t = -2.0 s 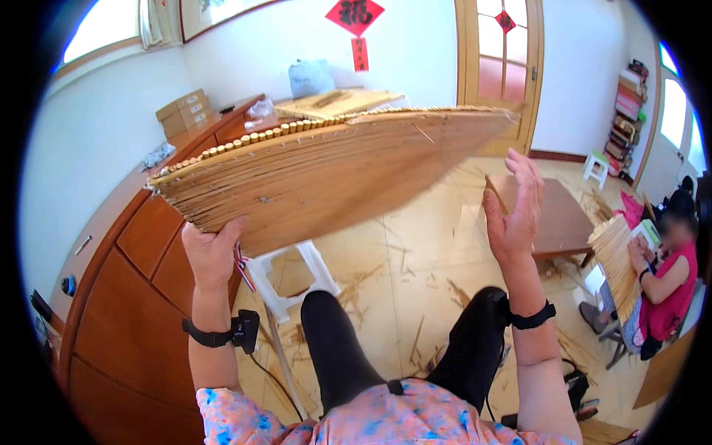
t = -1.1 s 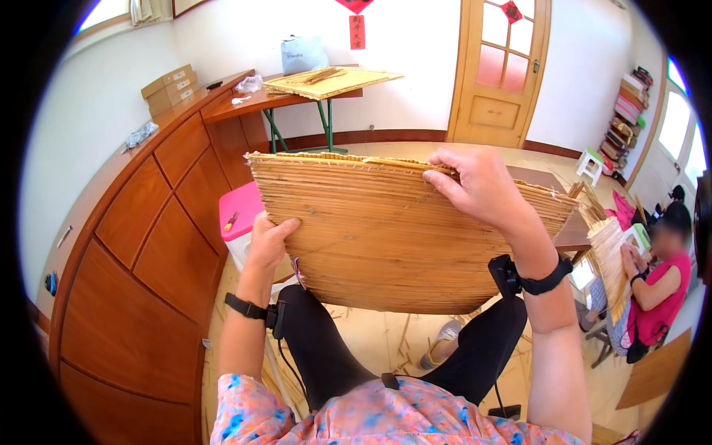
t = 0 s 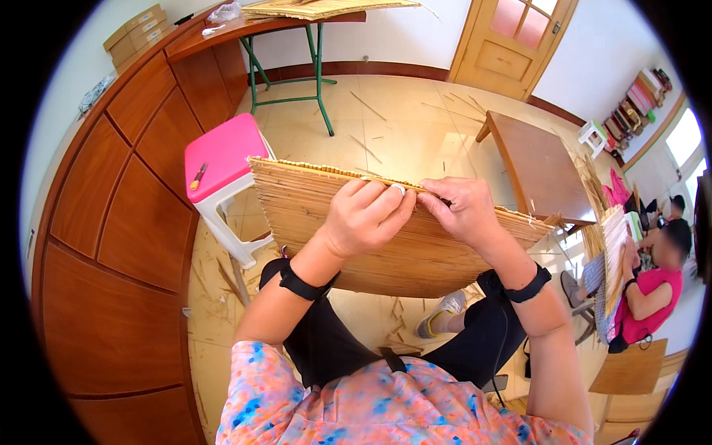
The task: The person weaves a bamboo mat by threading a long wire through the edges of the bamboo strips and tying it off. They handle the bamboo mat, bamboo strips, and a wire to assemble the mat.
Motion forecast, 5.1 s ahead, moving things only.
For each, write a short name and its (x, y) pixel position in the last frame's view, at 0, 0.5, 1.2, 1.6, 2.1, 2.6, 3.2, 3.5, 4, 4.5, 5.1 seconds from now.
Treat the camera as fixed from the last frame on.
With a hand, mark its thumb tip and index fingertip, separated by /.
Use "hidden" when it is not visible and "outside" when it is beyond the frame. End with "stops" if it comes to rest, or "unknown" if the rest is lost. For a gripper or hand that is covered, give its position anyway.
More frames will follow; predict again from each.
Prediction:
bamboo mat: (395, 239) (396, 241) (390, 237) (396, 249) (391, 256) (386, 250) (387, 251) (387, 251) (388, 251) (388, 251) (366, 260)
needle with white thread: (403, 189) (414, 236) (438, 255) (402, 291) (386, 266) (387, 219) (387, 220) (386, 220) (385, 220) (386, 221) (365, 276)
left hand: (396, 204)/(410, 194) (399, 259)/(414, 259) (426, 277)/(434, 280) (360, 345)/(349, 348) (341, 251)/(349, 252) (375, 237)/(378, 226) (378, 236)/(380, 227) (375, 237)/(378, 226) (375, 238)/(378, 227) (374, 240)/(377, 229) (354, 294)/(358, 285)
right hand: (421, 197)/(423, 188) (417, 220)/(421, 210) (425, 218)/(427, 208) (414, 206)/(419, 200) (401, 209)/(406, 203) (401, 213)/(407, 203) (400, 217)/(404, 206) (399, 217)/(404, 207) (399, 219)/(405, 208) (399, 219)/(404, 211) (389, 276)/(386, 262)

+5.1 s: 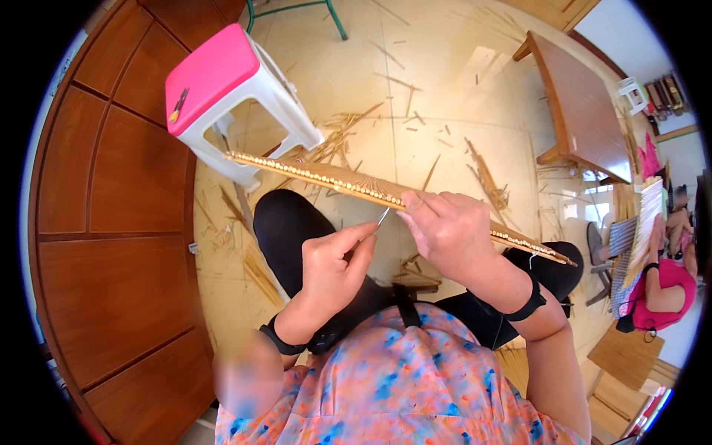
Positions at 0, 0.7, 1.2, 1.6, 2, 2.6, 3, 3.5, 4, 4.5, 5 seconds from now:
bamboo mat: (384, 195) (371, 212) (371, 216) (370, 217) (370, 217) (368, 216) (373, 220) (416, 232) (480, 249) (481, 247) (495, 254)
needle with white thread: (383, 216) (362, 269) hidden hidden hidden hidden (393, 256) (422, 245) (465, 277) (485, 280) (508, 264)
left hand: (367, 238)/(372, 225) (348, 283)/(356, 268) (354, 294)/(361, 280) (355, 292)/(358, 284) (358, 288)/(361, 277) (354, 293)/(357, 292) (369, 278)/(375, 279) (311, 272)/(317, 257) (460, 279)/(458, 278) (478, 272)/(474, 275) (515, 212)/(515, 216)
right hand: (414, 217)/(412, 199) (396, 279)/(386, 256) (395, 291)/(388, 267) (396, 293)/(386, 268) (395, 293)/(386, 267) (394, 290)/(385, 266) (397, 295)/(390, 270) (437, 284)/(428, 263) (486, 292)/(480, 281) (495, 308)/(489, 298) (501, 297)/(498, 282)

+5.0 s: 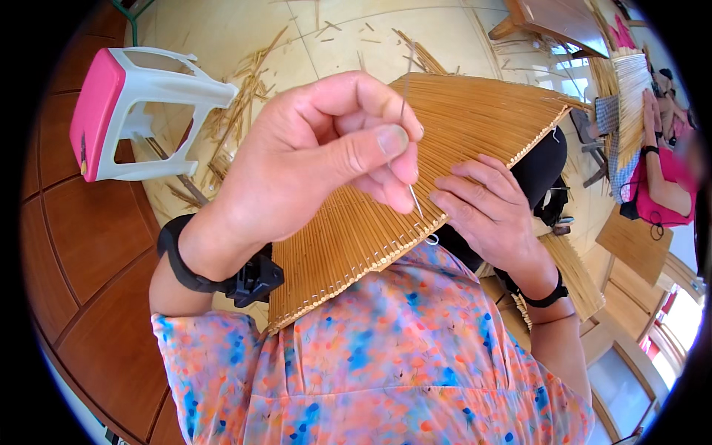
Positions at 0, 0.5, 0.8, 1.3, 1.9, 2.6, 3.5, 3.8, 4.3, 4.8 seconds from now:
bamboo mat: (428, 161) (401, 184) (409, 176) (415, 172) (416, 172) hidden (435, 172) (423, 168) (379, 167) (346, 135)
needle with white thread: (412, 191) (281, 120) (406, 190) (413, 190) (415, 191) hidden (427, 191) (413, 182) (354, 146) (304, 92)
right hand: (451, 216)/(441, 198) (457, 228)/(449, 216) (457, 232)/(448, 220) (460, 240)/(451, 225) (459, 241)/(450, 226) unknown

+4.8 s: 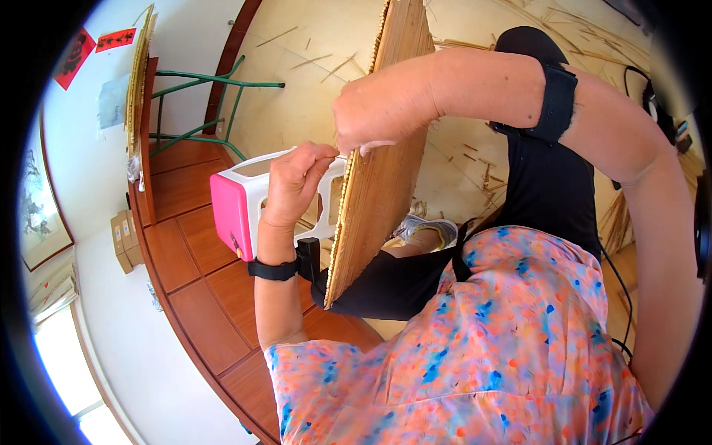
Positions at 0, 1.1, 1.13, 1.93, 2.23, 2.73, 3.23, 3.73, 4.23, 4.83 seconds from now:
bamboo mat: (380, 172) (364, 180) (365, 177) (369, 155) (368, 151) (371, 160) (369, 153) (365, 159) (347, 182) (340, 185)
needle with white thread: (339, 156) (365, 177) (365, 177) (317, 129) (310, 138) (324, 131) (290, 186) (218, 314) (263, 240) (333, 155)
left hand: (329, 159)/(332, 154) (303, 187)/(278, 163) (289, 196)/(263, 175) (318, 162)/(310, 145) (320, 171)/(309, 169) (328, 164)/(323, 153) (281, 229)/(292, 214) (206, 384)/(208, 367) (232, 302)/(233, 291) (328, 192)/(325, 191)
right hand: (366, 155)/(370, 143) (365, 150)/(364, 143) (360, 149)/(360, 142) (327, 119)/(324, 112) (322, 111)/(320, 103) (332, 127)/(329, 117) (324, 117)/(321, 106) (313, 135)/(312, 121) (307, 143)/(316, 128) (326, 151)/(323, 136)

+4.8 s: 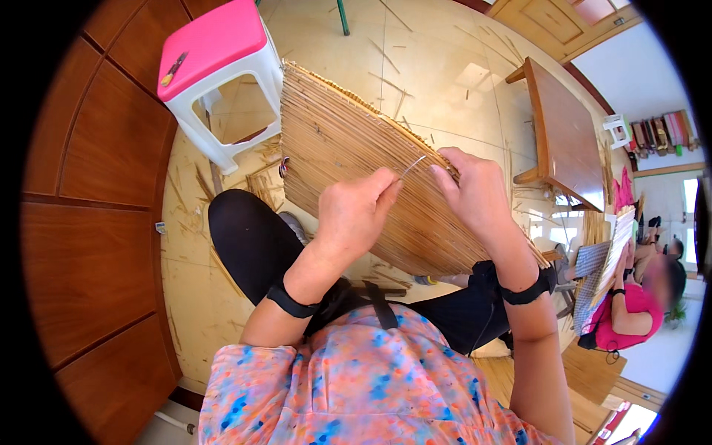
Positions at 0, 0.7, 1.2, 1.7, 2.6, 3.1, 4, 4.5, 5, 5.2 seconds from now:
bamboo mat: (395, 189) (392, 185) (391, 189) (390, 190) (380, 193) (356, 246) stops
needle with white thread: (412, 166) (410, 171) (411, 171) (410, 171) (398, 199) (354, 295) hidden hidden hidden hidden
left hand: (392, 185)/(391, 182) (397, 197)/(401, 186) (398, 198)/(403, 179) (395, 194)/(399, 177) (375, 217)/(383, 204) (339, 306)/(350, 290) (338, 332)/(349, 316) (343, 331)/(354, 316) (339, 332)/(352, 317) (337, 329)/(347, 320)
right hand: (434, 169)/(440, 158) (432, 172)/(439, 162) (430, 172)/(438, 163) (428, 173)/(435, 165) (423, 206)/(429, 193) (394, 306)/(391, 279) (387, 326)/(385, 306) (391, 326)/(381, 309) (389, 327)/(380, 303) (389, 326)/(380, 303)

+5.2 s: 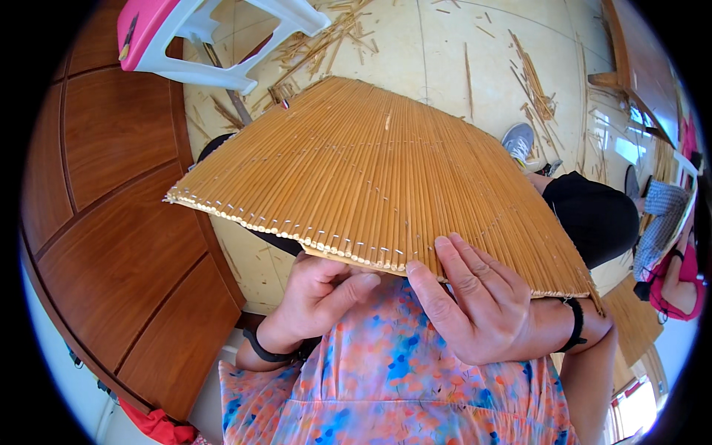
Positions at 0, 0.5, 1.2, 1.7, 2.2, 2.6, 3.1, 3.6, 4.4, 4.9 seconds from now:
bamboo mat: (389, 178) (392, 181) (396, 195) (457, 186) (578, 170) (556, 156) (532, 134) (526, 113) (516, 100) (517, 116)
needle with white thread: hidden (423, 238) (423, 220) (480, 212) hidden hidden hidden (587, 138) (580, 109) (569, 96)
left hand: (370, 279)/(384, 266) (377, 268)/(383, 257) (381, 250)/(375, 250) (305, 234)/(262, 175) (495, 288)/(488, 290) (520, 272)/(516, 273) (555, 225)/(545, 215) (587, 134)/(587, 132) (577, 102)/(574, 104) (533, 39)/(537, 50)
right hand: (432, 290)/(420, 260) (438, 285)/(422, 255) (439, 275)/(418, 241) (542, 206)/(524, 184) (629, 196)/(628, 180) (614, 183)/(609, 173) (591, 166)/(598, 148) (589, 158)/(601, 130) (592, 111)/(594, 137) (597, 124)/(596, 146)

